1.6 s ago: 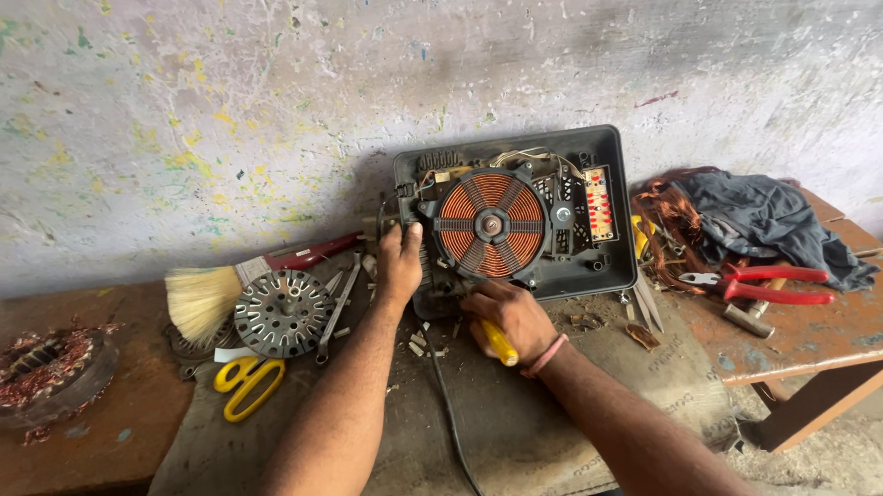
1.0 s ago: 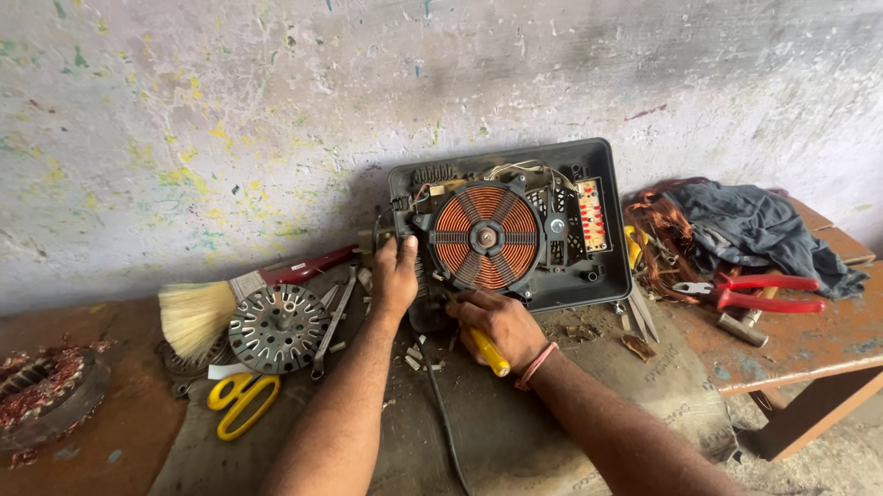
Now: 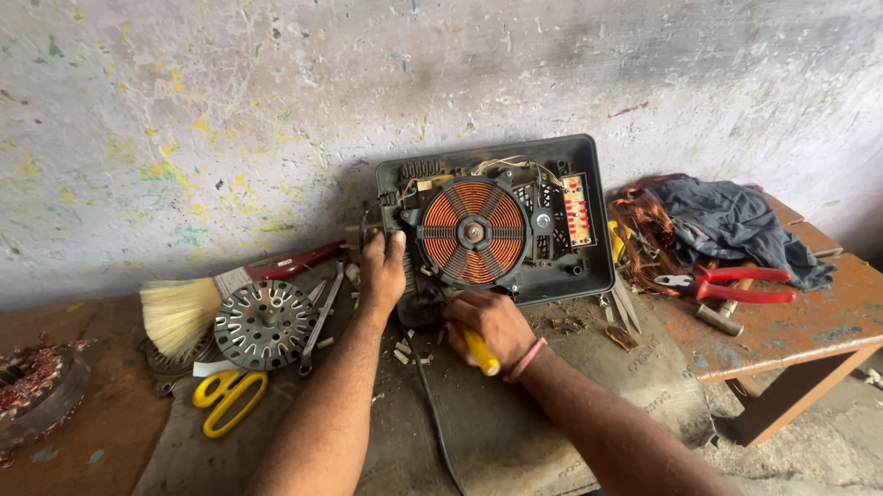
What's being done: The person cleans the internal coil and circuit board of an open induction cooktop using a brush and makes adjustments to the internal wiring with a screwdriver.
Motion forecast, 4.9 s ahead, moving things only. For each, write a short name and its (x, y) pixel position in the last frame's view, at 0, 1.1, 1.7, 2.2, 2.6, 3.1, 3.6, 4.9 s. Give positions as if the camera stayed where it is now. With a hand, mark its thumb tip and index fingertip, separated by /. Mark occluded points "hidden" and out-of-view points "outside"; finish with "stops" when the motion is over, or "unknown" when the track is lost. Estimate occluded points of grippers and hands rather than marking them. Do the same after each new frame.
yellow-handled screwdriver: (473, 343) (591, 313) (581, 304) (580, 305) (579, 303) (577, 305) (578, 302) (584, 307)
right hand: (455, 327)/(454, 316) (566, 301)/(565, 294) (550, 297)/(546, 288) (553, 294)/(550, 285) (549, 293)/(546, 284) (549, 292)/(545, 283) (546, 293)/(543, 282) (552, 296)/(551, 288)

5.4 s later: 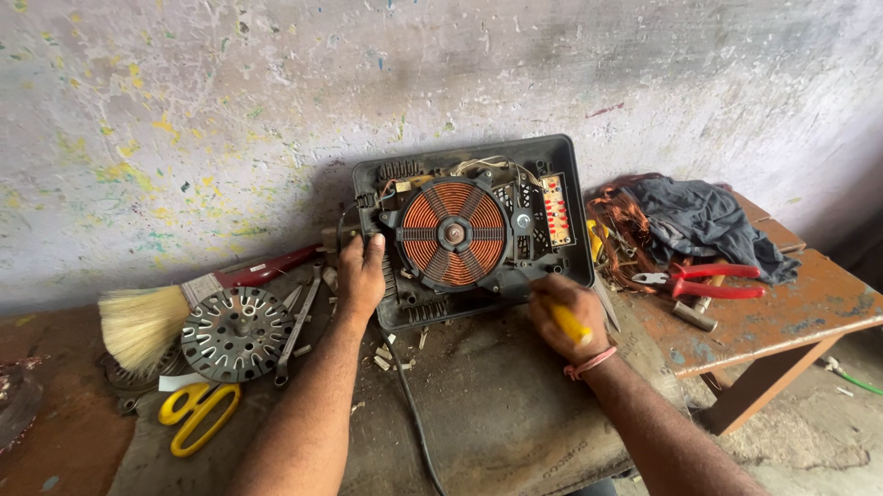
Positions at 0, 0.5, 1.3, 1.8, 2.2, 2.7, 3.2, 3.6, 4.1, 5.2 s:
yellow-handled screwdriver: (560, 314) (553, 338) (559, 326) (565, 310) (557, 299) (565, 295) (552, 294) (561, 301) (574, 333) (537, 327)
right hand: (531, 301)/(527, 293) (534, 302)/(535, 305) (533, 309)/(531, 302) (525, 301)/(526, 291) (524, 295)/(521, 287) (522, 289)/(523, 282) (522, 290)/(521, 283) (522, 292)/(522, 288) (530, 314)/(526, 311) (494, 311)/(495, 303)

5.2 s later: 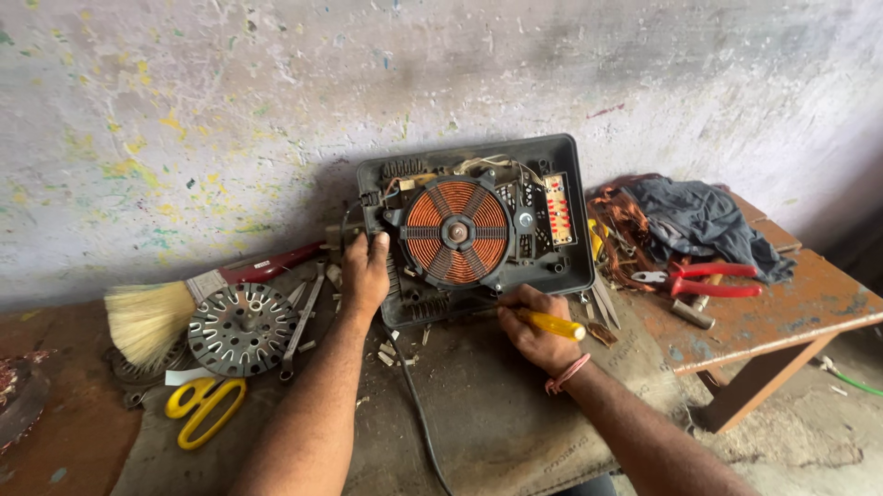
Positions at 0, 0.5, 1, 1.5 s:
yellow-handled screwdriver: (539, 321) (500, 351) (494, 356) (499, 339)
right hand: (497, 305)/(498, 297) (492, 323)/(489, 307) (487, 326)/(488, 312) (486, 315)/(484, 303)

